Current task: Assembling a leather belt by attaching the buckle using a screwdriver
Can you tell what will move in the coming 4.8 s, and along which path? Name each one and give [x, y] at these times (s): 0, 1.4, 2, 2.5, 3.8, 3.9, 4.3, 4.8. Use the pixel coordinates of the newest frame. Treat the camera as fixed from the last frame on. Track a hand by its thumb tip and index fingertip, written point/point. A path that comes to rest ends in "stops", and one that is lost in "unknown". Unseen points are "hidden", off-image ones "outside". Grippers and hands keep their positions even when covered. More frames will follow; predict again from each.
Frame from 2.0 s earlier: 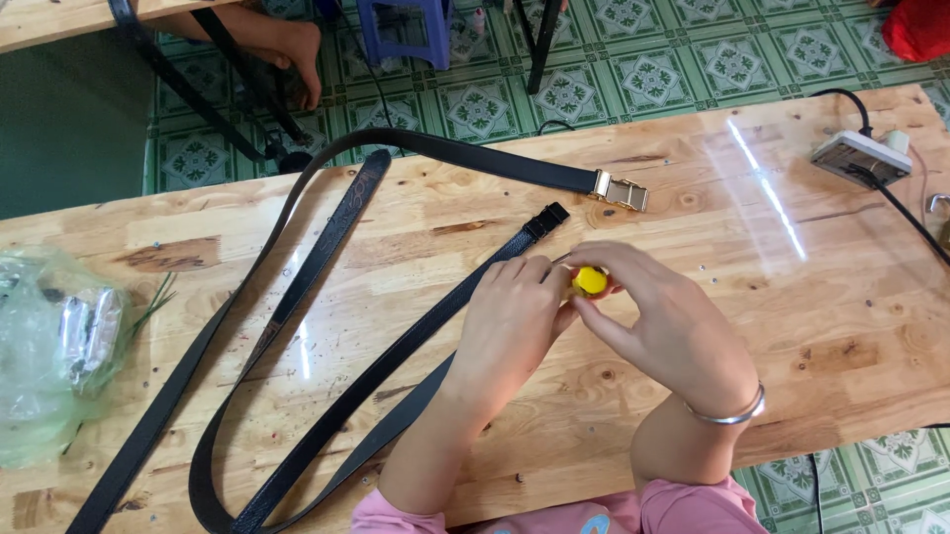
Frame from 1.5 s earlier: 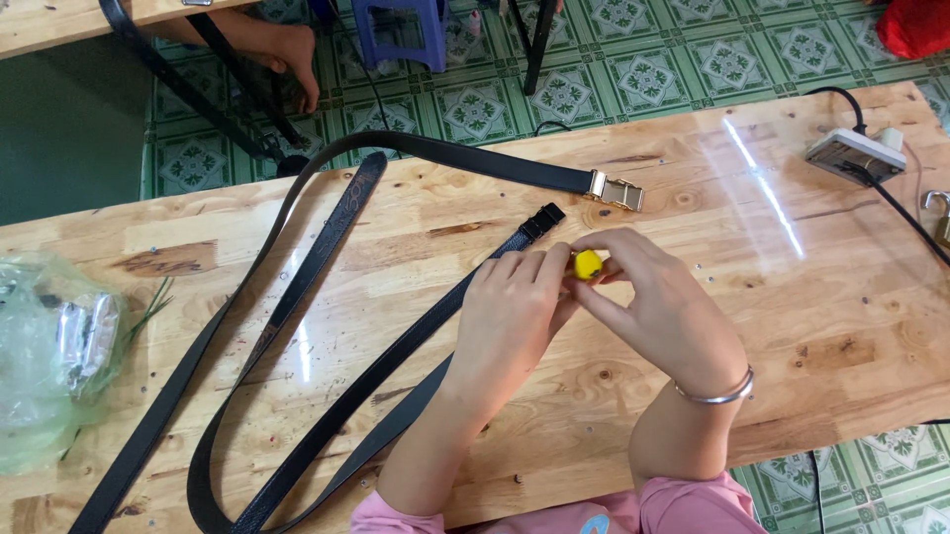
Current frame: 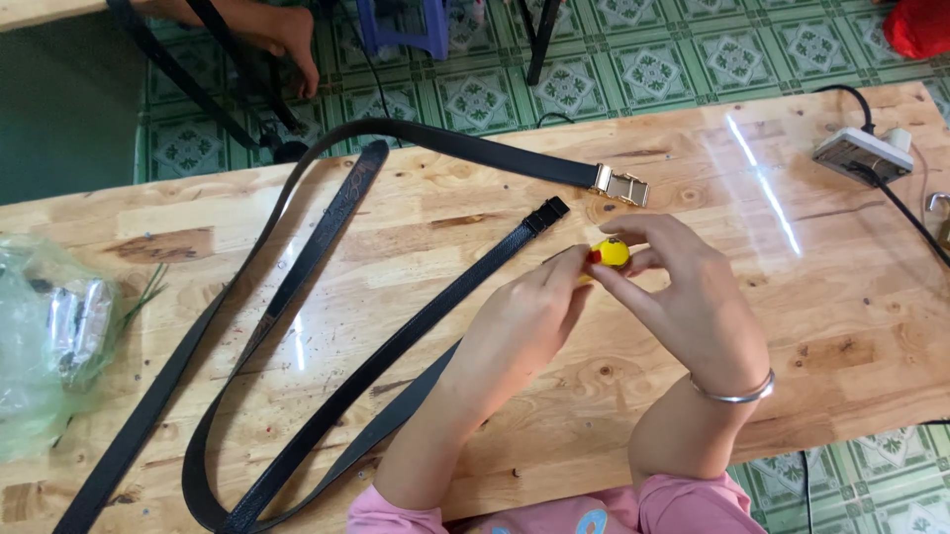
yellow and red screwdriver: [609, 255] [590, 255] [598, 260] [609, 266] [608, 260] [607, 259] [578, 264] [564, 273]
left hand: [591, 290]/[587, 255] [557, 285]/[559, 299] [587, 287]/[563, 285] [566, 305]/[604, 242] [574, 288]/[604, 246] [576, 287]/[600, 253] outside/[538, 525] outside
right hand: [595, 271]/[603, 228] [585, 283]/[598, 253] [583, 280]/[606, 263] [605, 308]/[587, 218] [602, 290]/[584, 245] [606, 295]/[591, 238] [594, 277]/[588, 231] [580, 291]/[569, 244]

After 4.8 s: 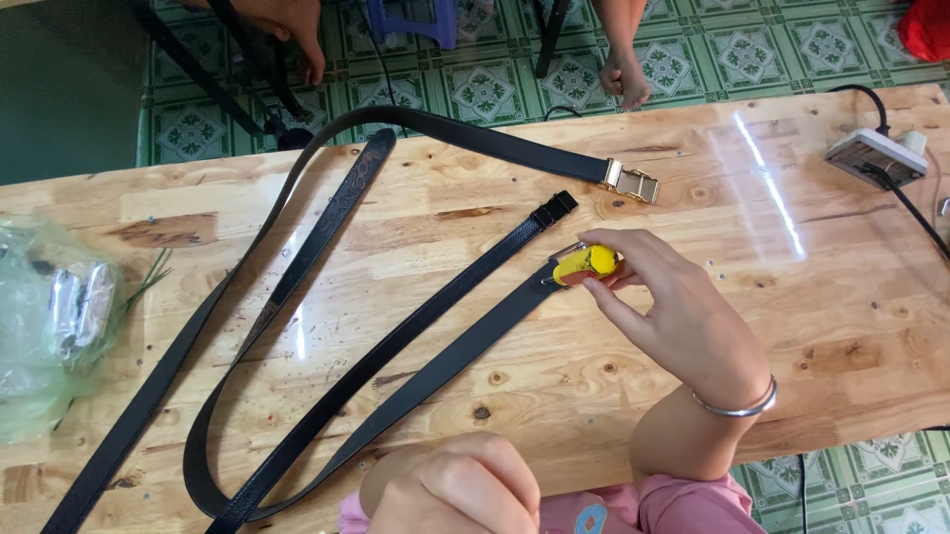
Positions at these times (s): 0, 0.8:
left hand: [500, 531]/outside outside
right hand: [595, 285]/[585, 237] [611, 273]/[596, 227]

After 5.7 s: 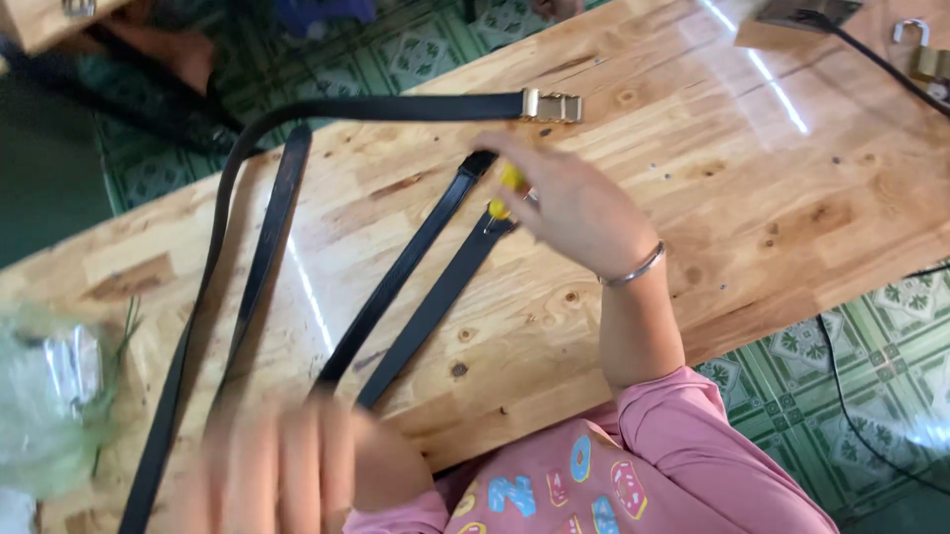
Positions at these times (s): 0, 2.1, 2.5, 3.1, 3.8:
yellow and red screwdriver: [505, 194] [487, 218] [491, 211] [591, 137] [589, 148]
black clamp buckle: [478, 163] [478, 163] [478, 163] [478, 163] [490, 182]
glossy textured black belt strap: [384, 292] [384, 292] [384, 292] [341, 360] [345, 335]
right hand: [501, 191]/[475, 145] [512, 224]/[476, 180] [478, 211]/[485, 189] [586, 118]/[590, 128] [601, 122]/[588, 135]

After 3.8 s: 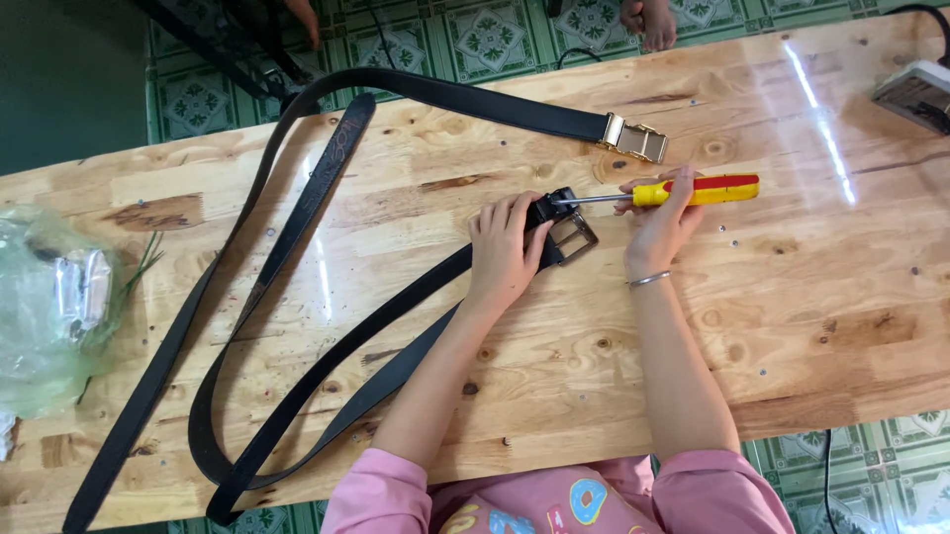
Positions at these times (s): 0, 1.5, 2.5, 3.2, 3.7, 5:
yellow and red screwdriver: [668, 193] [677, 203] [683, 203] [675, 201] [674, 212] [719, 210]
black clamp buckle: [555, 205] [574, 226] [575, 224] [566, 224] [570, 222] [637, 182]
left hand: [550, 223]/[538, 196] [565, 248]/[559, 222] [566, 245]/[565, 223] [561, 245]/[529, 247] [554, 249]/[550, 203] [555, 231]/[553, 217]
right hand: [691, 171]/[670, 179] [667, 180]/[649, 198] [665, 180]/[645, 199] [661, 178]/[646, 193] [651, 187]/[635, 203] [716, 158]/[720, 168]

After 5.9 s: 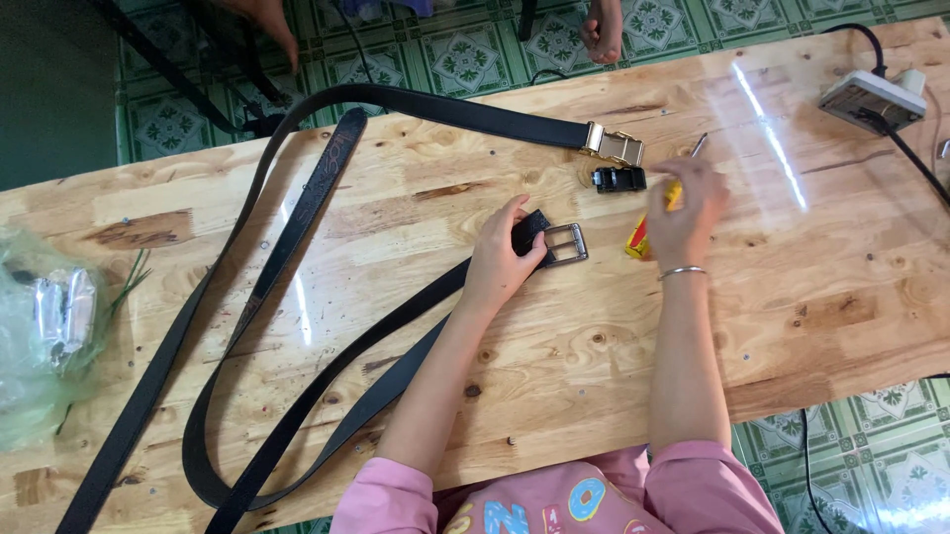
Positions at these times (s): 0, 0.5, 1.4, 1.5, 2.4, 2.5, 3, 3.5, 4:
black clamp buckle: [619, 179] [609, 179] [552, 192] [550, 193] [542, 187] [543, 185] [544, 189] [541, 185] [536, 194]
glossy textured black belt strap: [356, 347] [354, 349] [357, 351] [356, 351] [367, 359] [369, 356] [382, 344] stops
left hand: [540, 236]/[527, 197] [541, 234]/[534, 212] [544, 230]/[515, 221] [542, 228]/[514, 221] [536, 217]/[514, 198] [537, 217]/[520, 198] [538, 214]/[526, 188] [536, 218]/[517, 201] [532, 219]/[516, 207]
right hand: [665, 182]/[649, 171] [596, 195]/[617, 179] [556, 208]/[550, 194] [555, 208]/[546, 195] [542, 212]/[550, 181] [544, 211]/[562, 172] [547, 208]/[563, 176] [552, 196]/[558, 168] [547, 203]/[551, 177]

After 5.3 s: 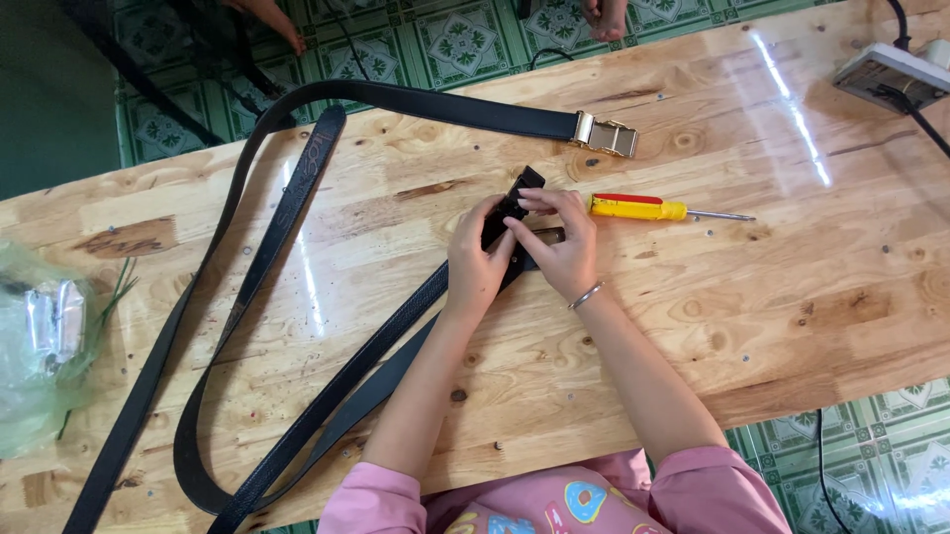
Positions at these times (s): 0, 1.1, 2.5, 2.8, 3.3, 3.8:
glossy textured black belt strap: [364, 355] [362, 360] [362, 362] [362, 363] [361, 359] [352, 372]
left hand: [514, 218]/[501, 193] [519, 230]/[504, 207] [521, 231]/[508, 211] [522, 231]/[509, 210] [517, 226]/[503, 202] [502, 220]/[480, 193]
right hand: [505, 219]/[521, 192] [515, 215]/[519, 191] [511, 220]/[524, 201] [514, 214]/[526, 202] [521, 201]/[523, 195] [543, 208]/[553, 163]

